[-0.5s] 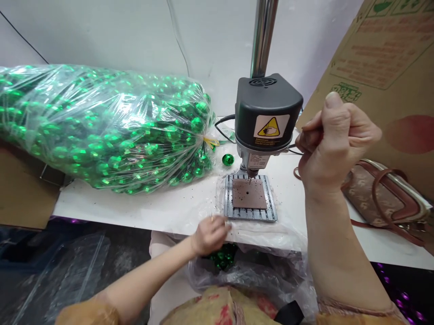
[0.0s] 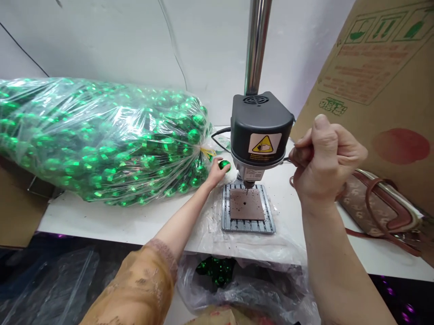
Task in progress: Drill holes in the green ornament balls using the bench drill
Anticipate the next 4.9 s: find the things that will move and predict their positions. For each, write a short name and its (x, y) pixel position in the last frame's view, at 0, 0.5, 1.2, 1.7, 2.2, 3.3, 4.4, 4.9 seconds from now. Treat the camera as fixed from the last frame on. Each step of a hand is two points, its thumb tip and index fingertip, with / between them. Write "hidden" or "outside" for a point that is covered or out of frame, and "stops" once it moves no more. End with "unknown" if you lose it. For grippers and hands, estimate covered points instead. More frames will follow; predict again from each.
shiny green ornament ball: (224, 165) (240, 195) (248, 201) (245, 198) (252, 202) (248, 200) (241, 213) hidden
bench drill feed lever: (293, 159) (295, 160) (295, 159) (294, 153) (294, 150) (288, 170) (293, 157) (293, 156)
left hand: (233, 165)/(229, 163) (239, 196)/(235, 186) (252, 207)/(243, 191) (245, 199)/(239, 188) (255, 207)/(246, 191) (255, 208)/(246, 192) (250, 223)/(240, 206) (228, 230)/(233, 228)
right hand: (319, 119)/(298, 147) (319, 118)/(301, 148) (324, 117)/(299, 148) (319, 95)/(295, 133) (316, 84)/(297, 126) (319, 177)/(296, 191) (314, 109)/(300, 140) (315, 112)/(300, 142)

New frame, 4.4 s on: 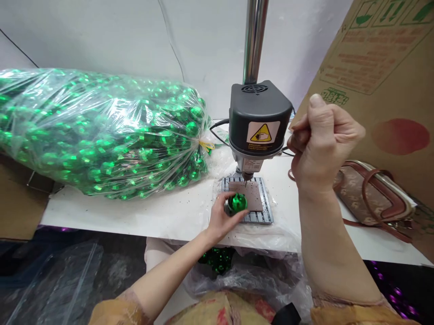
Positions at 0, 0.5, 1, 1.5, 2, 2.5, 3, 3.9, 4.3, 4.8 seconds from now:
shiny green ornament ball: hidden hidden hidden (221, 160) (223, 181) (236, 184) (243, 190) (245, 192) stops
bench drill feed lever: (290, 146) (290, 145) (289, 143) (289, 143) (291, 147) (293, 147) (294, 147) (288, 158) (286, 161) (284, 164)
left hand: (247, 214)/(237, 198) (226, 222)/(231, 219) unknown
right hand: (312, 96)/(297, 129) (312, 100)/(297, 131) (312, 100)/(294, 132) (314, 99)/(296, 132) (315, 98)/(296, 132) (320, 100)/(297, 134) (321, 98)/(298, 135) (320, 149)/(294, 169) (314, 165)/(293, 180) (308, 173)/(290, 189)

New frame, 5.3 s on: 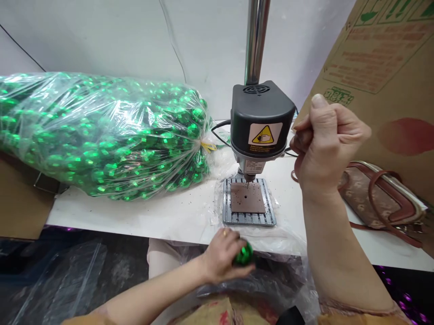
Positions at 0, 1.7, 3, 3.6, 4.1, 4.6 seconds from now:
shiny green ornament ball: hidden (223, 155) (245, 188) (246, 194) stops
bench drill feed lever: (294, 146) (291, 146) (294, 148) (291, 155) (289, 160) (287, 163)
left hand: (249, 261)/(247, 245) (225, 163)/(226, 154) (248, 193)/(241, 183) (252, 202)/(245, 186) stops
right hand: (314, 98)/(299, 130) (317, 103)/(298, 133) (322, 102)/(300, 136) (320, 126)/(299, 153) (323, 163)/(294, 178) (315, 178)/(293, 190)

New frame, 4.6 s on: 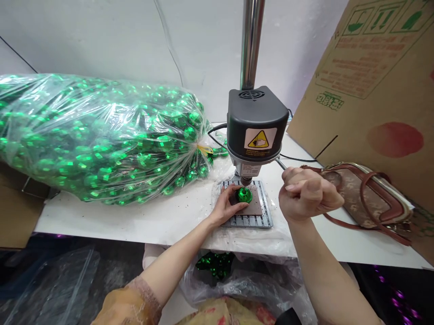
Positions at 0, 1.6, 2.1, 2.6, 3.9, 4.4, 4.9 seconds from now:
shiny green ornament ball: (244, 196) (225, 265) hidden hidden hidden hidden hidden
shiny green ornament ball: hidden hidden hidden (218, 159) (243, 195) stops
bench drill feed lever: (283, 166) (287, 145) (287, 143) (286, 141) (288, 146) (288, 156) (285, 162)
left hand: (249, 204)/(242, 189) (224, 292)/(238, 284) unknown
right hand: (310, 180)/(289, 192) (303, 98)/(292, 126) (299, 98)/(290, 127) (302, 96)/(289, 126) (307, 89)/(291, 127) (316, 124)/(292, 153) (315, 160)/(291, 178)

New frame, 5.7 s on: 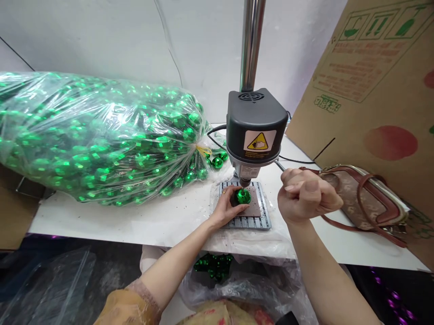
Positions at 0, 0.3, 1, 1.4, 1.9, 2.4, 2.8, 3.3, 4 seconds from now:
shiny green ornament ball: (243, 197) (242, 197) (226, 265) hidden hidden hidden hidden hidden hidden
shiny green ornament ball: (218, 162) (218, 162) (218, 162) (214, 161) (225, 175) (235, 190) (241, 194) stops
bench drill feed lever: (281, 168) (280, 171) (287, 153) (286, 153) (286, 153) (287, 154) (286, 154) (287, 155) (283, 165)
left hand: (249, 206)/(242, 189) (249, 205)/(242, 189) (231, 290)/(237, 273) (218, 175)/(224, 171) (223, 169)/(220, 169) (237, 193)/(228, 186) (245, 200)/(237, 187) (250, 205)/(241, 190) (250, 205)/(241, 191)
right hand: (306, 180)/(288, 193) (299, 187)/(285, 201) (308, 109)/(294, 139) (309, 110)/(294, 138) (311, 111)/(292, 140) (311, 110)/(293, 141) (309, 111)/(294, 141) (309, 113)/(292, 142) (311, 166)/(290, 184)

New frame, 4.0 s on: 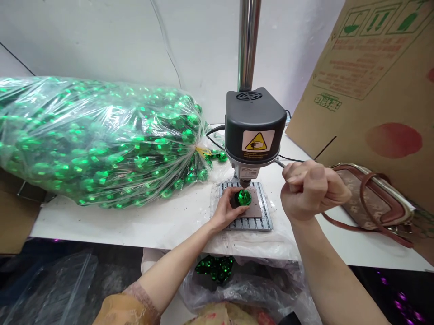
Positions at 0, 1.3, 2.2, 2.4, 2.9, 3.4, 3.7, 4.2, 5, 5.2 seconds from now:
shiny green ornament ball: (243, 198) (236, 205) hidden hidden hidden hidden hidden hidden hidden hidden
shiny green ornament ball: (222, 157) (222, 157) (222, 157) (225, 163) (230, 176) (236, 190) (239, 194) (241, 196) stops
bench drill feed lever: (283, 165) (286, 152) (285, 152) (285, 149) (284, 151) (286, 154) (286, 154) (288, 153) (283, 162) (283, 165)
left hand: (250, 206)/(241, 191) (246, 208)/(234, 196) (217, 190)/(224, 189) unknown
right hand: (312, 166)/(291, 184) (303, 100)/(291, 134) (305, 107)/(292, 136) (304, 108)/(291, 136) (305, 109)/(291, 138) (309, 110)/(293, 140) (308, 112)/(293, 141) (310, 109)/(293, 141) (310, 141)/(292, 166) (312, 158)/(292, 179)

